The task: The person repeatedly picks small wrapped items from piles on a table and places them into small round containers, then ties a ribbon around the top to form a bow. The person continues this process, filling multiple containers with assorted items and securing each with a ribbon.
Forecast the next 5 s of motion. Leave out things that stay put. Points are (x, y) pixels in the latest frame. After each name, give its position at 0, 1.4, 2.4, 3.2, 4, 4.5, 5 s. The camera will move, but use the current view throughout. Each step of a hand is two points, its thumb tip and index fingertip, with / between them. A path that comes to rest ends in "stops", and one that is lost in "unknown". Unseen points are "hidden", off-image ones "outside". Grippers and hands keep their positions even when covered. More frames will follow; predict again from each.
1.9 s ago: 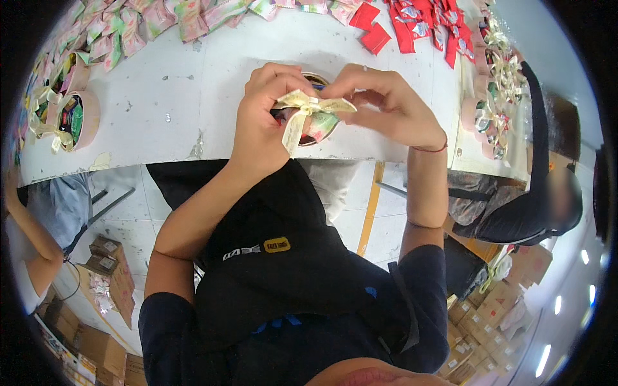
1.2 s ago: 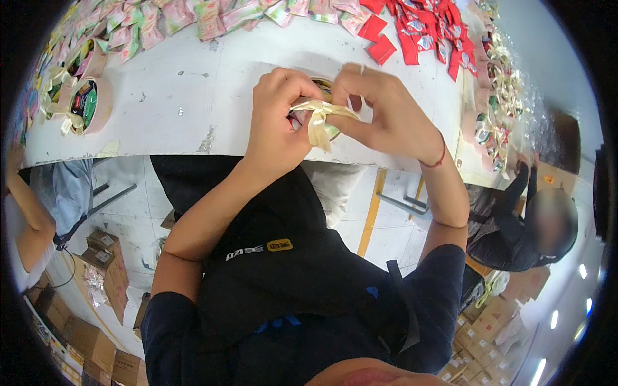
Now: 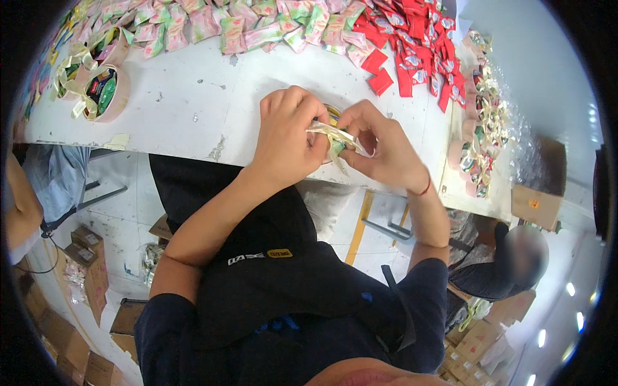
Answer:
round pink container with cream bow: (326, 133) (322, 131) (319, 135) (311, 124) stops
left hand: (317, 135)/(322, 121) (319, 130)/(312, 100) (323, 142)/(313, 114) (319, 139)/(305, 79) (317, 154)/(324, 103) (315, 146)/(322, 110) (316, 148)/(317, 119)
right hand: (344, 153)/(340, 120) (356, 120)/(361, 92) (334, 147)/(339, 149) (344, 146)/(342, 130) (345, 135)/(345, 113) (341, 132)/(343, 125) (325, 146)/(321, 133)

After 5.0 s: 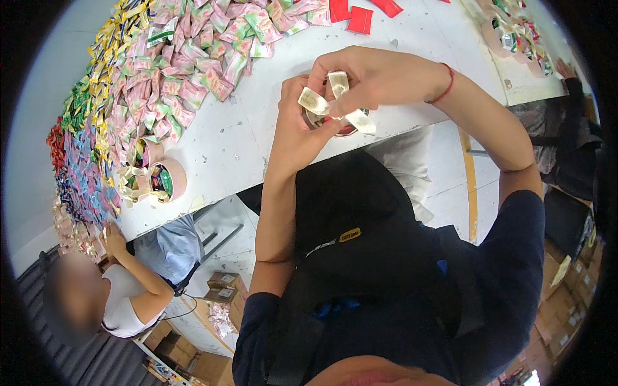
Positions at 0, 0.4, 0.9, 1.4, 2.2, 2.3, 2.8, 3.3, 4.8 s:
round pink container with cream bow: (330, 106) (338, 104) (333, 108) (345, 114) (532, 69) stops
round pink ribboned container with green packet: (166, 179) (166, 179) (166, 179) (166, 179) (166, 179) (166, 179) (229, 87) (223, 88) (223, 88)
round pink ribboned container with red candy: hidden hidden (168, 182) (168, 182) (153, 178) (152, 183) (205, 141) stops
left hand: (344, 121)/(327, 96) (338, 112)/(324, 86) (344, 112)/(323, 80) (360, 110)/(325, 68) (180, 170)/(134, 198) (169, 177)/(135, 203) (217, 141)/(170, 150) outside outside
right hand: (335, 120)/(328, 109) (340, 92)/(336, 82) (372, 114)/(371, 96) (357, 139)/(377, 69) (525, 75)/(556, 88) (494, 65)/(517, 54) (373, 35)/(360, 20) outside outside

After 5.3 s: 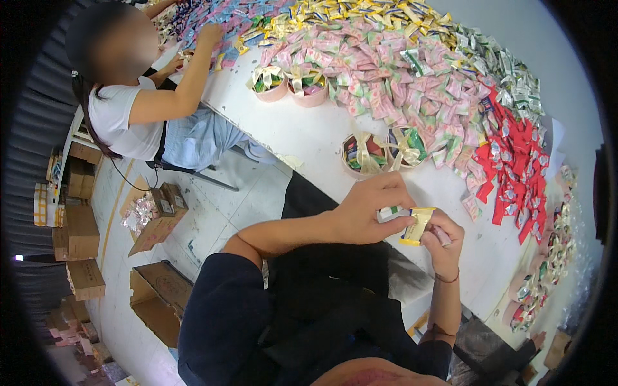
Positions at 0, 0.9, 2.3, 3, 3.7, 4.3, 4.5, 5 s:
round pink ribboned container with green packet: (408, 148) (420, 156) (431, 210) (433, 212) (436, 218) (432, 218) stops
yellow wrapped candy: (417, 226) (433, 223) (429, 217) (424, 217) hidden hidden hidden hidden
silver and green packet: (391, 212) (406, 154) (423, 182) (414, 178) (427, 232) (428, 226) (431, 227) (427, 230)
pink wrapped candy: (440, 234) (449, 237) (445, 237) (439, 251) (443, 251) (443, 252) (442, 255) (448, 243)
left hand: (406, 219)/(411, 207) (413, 169)/(408, 136) (438, 199)/(436, 193) (424, 193)/(426, 173) (419, 222)/(428, 225) (405, 213)/(415, 212) (407, 214)/(416, 212) (425, 219)/(419, 210)
right hand: (419, 236)/(421, 222) (434, 231)/(438, 219) (444, 238)/(438, 223) (439, 252)/(439, 227) (434, 244)/(441, 234) (434, 242)/(439, 236) (438, 248)/(444, 239) (446, 248)/(442, 232)

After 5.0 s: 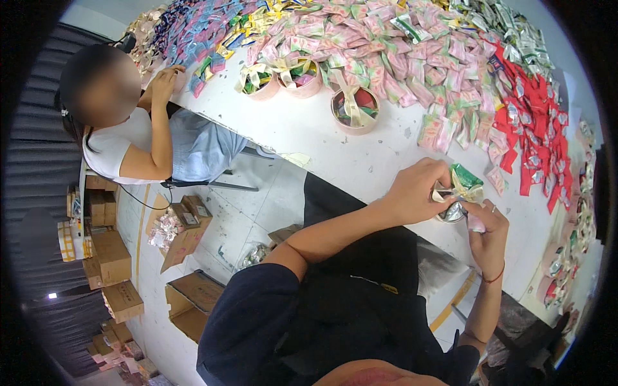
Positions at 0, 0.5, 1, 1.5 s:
left hand: (449, 200)/(441, 191) (449, 211)/(451, 195) (459, 212)/(451, 196) (455, 205)/(459, 196)
right hand: (474, 229)/(468, 212) (469, 214)/(469, 199) (462, 222)/(473, 205) (466, 214)/(469, 206)

